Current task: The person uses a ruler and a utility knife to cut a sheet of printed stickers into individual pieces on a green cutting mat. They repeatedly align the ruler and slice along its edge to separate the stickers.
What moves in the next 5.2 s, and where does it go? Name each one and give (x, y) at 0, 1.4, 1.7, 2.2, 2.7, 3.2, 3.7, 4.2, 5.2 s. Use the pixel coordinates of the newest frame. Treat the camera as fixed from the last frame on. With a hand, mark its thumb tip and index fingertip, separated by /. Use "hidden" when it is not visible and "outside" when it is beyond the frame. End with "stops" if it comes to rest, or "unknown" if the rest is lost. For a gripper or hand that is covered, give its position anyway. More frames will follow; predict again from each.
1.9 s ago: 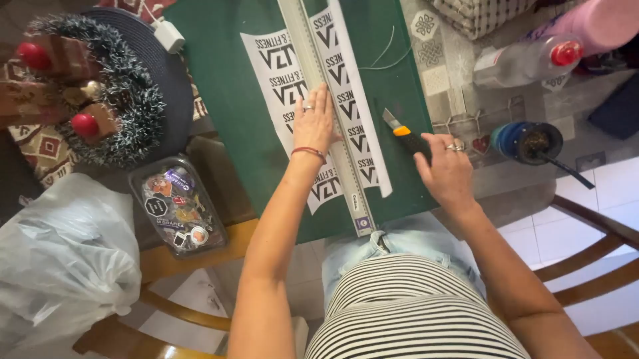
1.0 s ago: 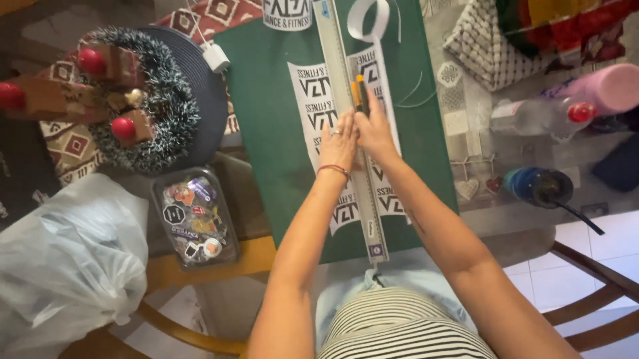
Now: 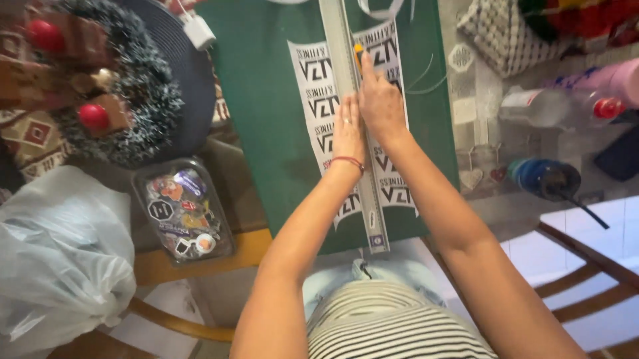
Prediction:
black and yellow utility knife: (360, 56) (381, 159) (380, 158) (383, 181) (398, 241) (445, 210) (424, 138) (432, 151) (433, 162)
long metal ruler: (351, 108) (351, 115) (352, 118) (355, 123) (355, 124) (354, 130) (355, 144) (355, 144) (339, 136)
printed FAIZA sticker strip: (389, 115) (389, 115) (389, 115) (389, 115) (389, 115) (389, 115) (389, 115) (389, 115) (412, 138)
printed FAIZA sticker strip: (323, 125) (323, 125) (323, 125) (323, 125) (323, 125) (323, 125) (323, 125) (300, 144) (210, 145)
left hand: (370, 157)/(363, 103) (368, 160)/(365, 134) (371, 178)/(367, 140) (366, 158)/(366, 137) (368, 163)/(368, 140) (368, 198)/(366, 142) (336, 180)/(340, 157) (276, 184)/(280, 160) (364, 202)/(338, 172)
right hand: (365, 84)/(367, 53) (387, 181)/(384, 156) (386, 181)/(384, 157) (388, 205)/(384, 183) (405, 265)/(399, 243) (442, 216)/(450, 204) (425, 156)/(423, 138) (432, 167)/(432, 146) (414, 180)/(418, 173)

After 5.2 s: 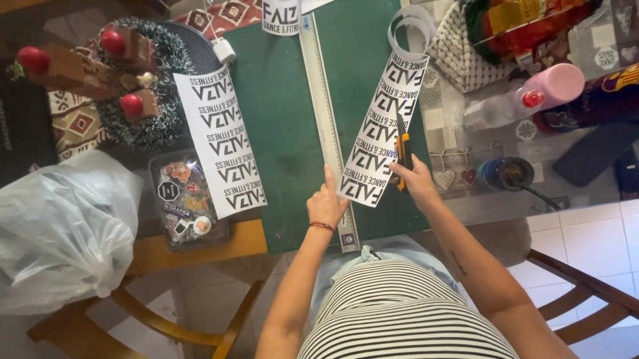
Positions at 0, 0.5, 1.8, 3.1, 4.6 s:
black and yellow utility knife: (402, 150) (404, 154) (391, 151) (421, 118) (400, 82)
long metal ruler: (326, 130) (326, 129) (363, 119) (348, 121) (351, 121)
printed FAIZA sticker strip: (384, 130) (386, 131) (346, 126) (331, 121) (336, 117)
curled white paper offcut: (411, 33) (411, 33) (411, 33) outside outside
left hand: (349, 196)/(326, 166) (351, 196)/(324, 167) (351, 182)/(340, 159) (353, 136)/(340, 112) (401, 149)/(401, 122)
right hand: (387, 164)/(391, 160) (388, 167)/(392, 162) (377, 168)/(381, 157) (417, 129)/(418, 120) (418, 98)/(415, 77)

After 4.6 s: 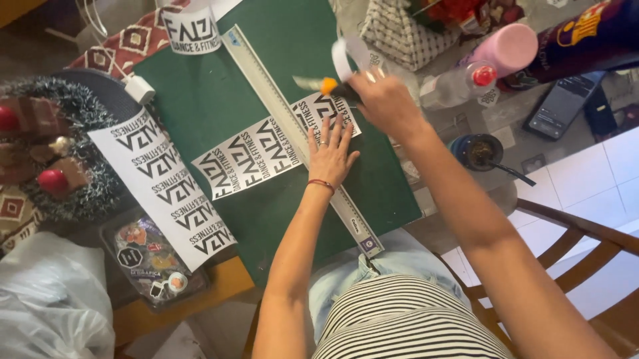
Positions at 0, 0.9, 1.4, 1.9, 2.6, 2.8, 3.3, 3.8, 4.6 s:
black and yellow utility knife: (335, 89) (344, 213) (344, 205) (344, 206) (349, 208) (349, 209) (333, 197) (339, 203) (339, 213)
long metal ruler: (299, 135) (299, 133) (298, 130) (301, 128) (307, 133) (311, 128) (303, 116) stops
printed FAIZA sticker strip: (276, 146) (280, 144) (278, 138) (281, 136) (281, 134) (285, 131) (288, 128) (286, 128) (293, 127)
left hand: (360, 152)/(352, 123) (299, 143)/(275, 124) (296, 138)/(277, 120) (314, 137)/(295, 116) (299, 124)/(281, 109) (310, 123)/(290, 105) (309, 124)/(290, 104) (300, 127)/(297, 110) (312, 131)/(296, 108)
right hand: (360, 101)/(349, 81) (353, 222)/(356, 210) (357, 216)/(363, 209) (355, 217)/(361, 209) (358, 220)/(368, 212) (358, 220)/(367, 211) (347, 212)/(354, 199) (350, 209)/(358, 198) (356, 222)/(358, 208)

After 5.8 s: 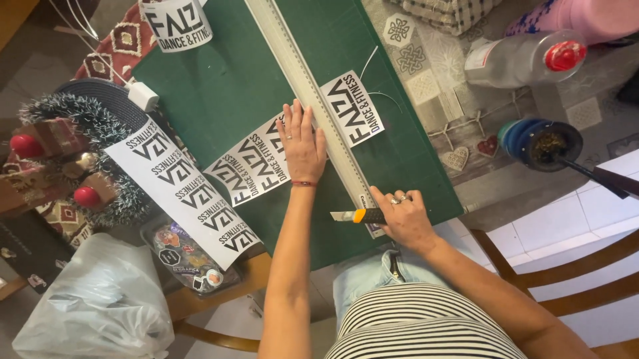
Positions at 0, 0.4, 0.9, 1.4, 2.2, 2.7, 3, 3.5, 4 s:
black and yellow utility knife: (365, 215) (366, 213) (366, 213) (366, 213) (366, 213) (366, 212) (365, 212) (369, 206) (396, 152)
left hand: (321, 128)/(309, 106) (321, 129)/(308, 106) (322, 128)/(310, 105) (322, 129)/(310, 105) (321, 129)/(310, 105) (321, 127)/(310, 104) (323, 127)/(313, 103) (342, 151)/(320, 103) (344, 157)/(318, 105)
right hand: (381, 220)/(371, 187) (384, 220)/(374, 185) (385, 221)/(374, 186) (385, 220)/(374, 186) (385, 221)/(374, 187) (385, 220)/(374, 186) (386, 220)/(373, 186) (383, 218)/(374, 187) (384, 162)/(388, 156)

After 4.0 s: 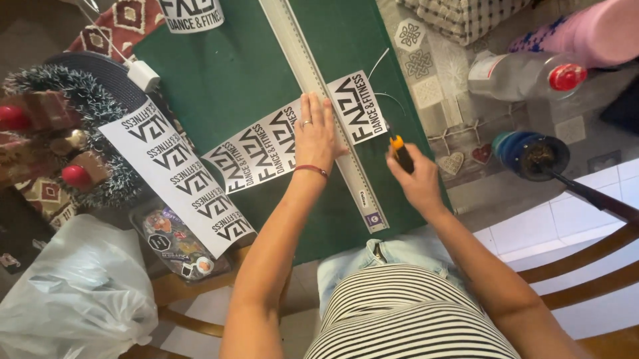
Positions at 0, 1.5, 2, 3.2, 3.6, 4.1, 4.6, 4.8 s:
black and yellow utility knife: (401, 152) (387, 135) (363, 121) (341, 115) (350, 132) (360, 154) (366, 152) (368, 151)
left hand: (347, 153)/(327, 99) (348, 152)/(328, 100) (346, 153)/(328, 101) (340, 140)/(327, 101) (344, 149)/(327, 101) stops
right hand: (390, 161)/(393, 155) (379, 148)/(381, 136) (365, 143)/(369, 107) (349, 138)/(343, 106) (359, 157)/(351, 126) (369, 177)/(361, 147) (373, 174)/(369, 142) (374, 173)/(371, 142)

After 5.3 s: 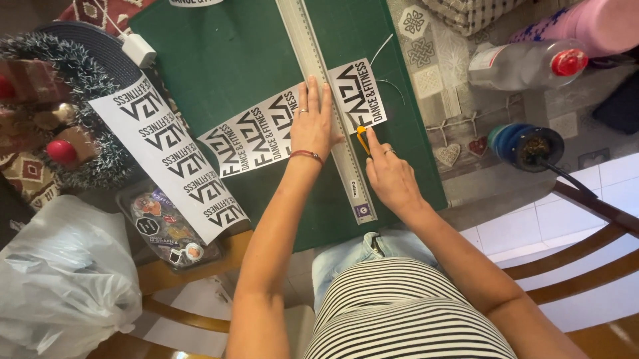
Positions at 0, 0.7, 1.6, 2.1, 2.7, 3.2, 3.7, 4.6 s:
black and yellow utility knife: (364, 140) (365, 140) (367, 139) (383, 122) (374, 54) (372, 54) (372, 54) (378, 88)
long metal ruler: (323, 92) (325, 93) (325, 90) (325, 92) (325, 92) (326, 93) (325, 93) (336, 116)
printed FAIZA sticker strip: (293, 121) (293, 121) (293, 121) (293, 121) (298, 123) (299, 124) (297, 125) (299, 137)
left hand: (342, 140)/(326, 85) (344, 138)/(329, 86) (346, 140)/(329, 87) (346, 138)/(325, 90) (341, 140)/(325, 103) (344, 142)/(325, 102) (345, 142)/(336, 99) (354, 170)/(350, 132)
right hand: (371, 162)/(369, 130) (372, 162)/(369, 130) (374, 165)/(371, 132) (381, 136)/(386, 117) (371, 70)/(384, 58) (372, 70)/(382, 60) (372, 70)/(381, 60) (381, 102)/(385, 96)

